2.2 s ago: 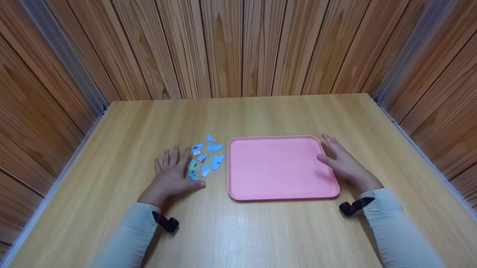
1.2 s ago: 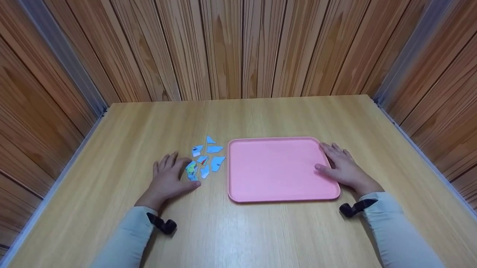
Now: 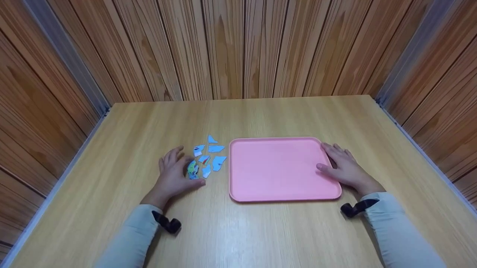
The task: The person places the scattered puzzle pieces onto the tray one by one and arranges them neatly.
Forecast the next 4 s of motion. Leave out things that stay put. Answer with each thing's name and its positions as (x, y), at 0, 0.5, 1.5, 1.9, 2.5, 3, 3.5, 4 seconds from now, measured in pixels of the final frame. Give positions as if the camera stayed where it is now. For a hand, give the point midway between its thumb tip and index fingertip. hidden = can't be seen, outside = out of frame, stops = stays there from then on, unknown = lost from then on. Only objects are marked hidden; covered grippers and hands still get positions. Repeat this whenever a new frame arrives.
blue and white puzzle piece with dark spot: (198, 150) (198, 150) (199, 149) (198, 148) (194, 147) (200, 145) (221, 142) (239, 142)
left hand: (203, 170) (204, 171) (205, 146) (203, 147) (199, 151) (205, 149) (227, 145) (244, 146)

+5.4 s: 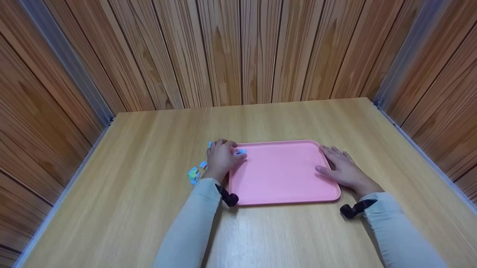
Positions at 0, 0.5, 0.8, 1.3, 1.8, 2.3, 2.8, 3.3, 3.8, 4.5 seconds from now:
blue four-sided puzzle piece: (216, 154) (216, 154) (216, 154) (218, 154) (220, 154) (221, 153) (223, 149) (233, 146) (245, 150) (261, 156)
left hand: (245, 151) (224, 147) (222, 152) (222, 153) (223, 152) (224, 151) (226, 149) (235, 145) unknown

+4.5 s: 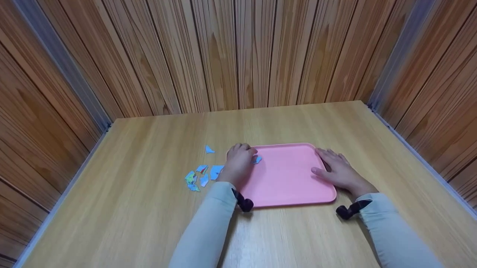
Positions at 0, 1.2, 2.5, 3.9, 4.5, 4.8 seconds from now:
left hand: (259, 155) (258, 158) (234, 148) (215, 149) (217, 149) (219, 150)

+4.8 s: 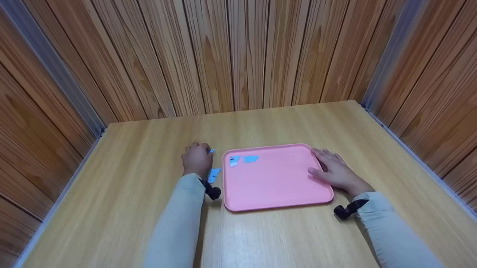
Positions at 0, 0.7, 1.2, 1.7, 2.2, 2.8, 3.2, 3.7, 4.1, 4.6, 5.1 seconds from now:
blue triangular puzzle piece: (212, 151) (212, 155) (214, 148) (228, 142) (250, 146) (265, 154) (268, 156) stops
left hand: (215, 152) (216, 157) (220, 151) (235, 144) (256, 148) (272, 155) (274, 158) (269, 157) (271, 158) (272, 157) (240, 146)

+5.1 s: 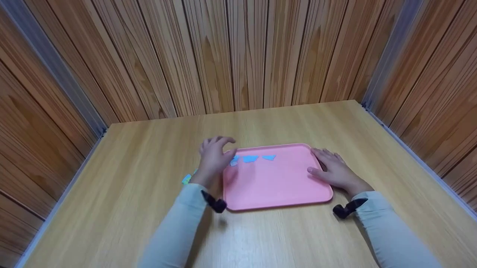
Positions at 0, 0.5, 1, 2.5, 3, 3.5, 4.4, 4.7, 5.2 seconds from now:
large green and blue puzzle piece: (186, 179) (186, 179) (186, 179) (187, 186) (188, 189) (196, 190) (227, 177) (234, 173) (246, 173)
left hand: (240, 146) (202, 162) (192, 174) (193, 184) (191, 191) (198, 191) (230, 178) (238, 174) (247, 173)

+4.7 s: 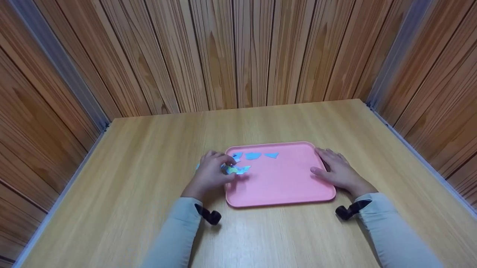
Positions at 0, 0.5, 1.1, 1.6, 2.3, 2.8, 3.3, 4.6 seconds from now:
large green and blue puzzle piece: (237, 170) (248, 170) stops
small blue puzzle piece with red mark: (198, 167) (198, 167) (198, 167) (198, 167) (198, 167) (198, 167) (202, 165) (232, 158)
left hand: (240, 171) (250, 170) (251, 171) (251, 168) (207, 161) (203, 164) (205, 163) (236, 156)

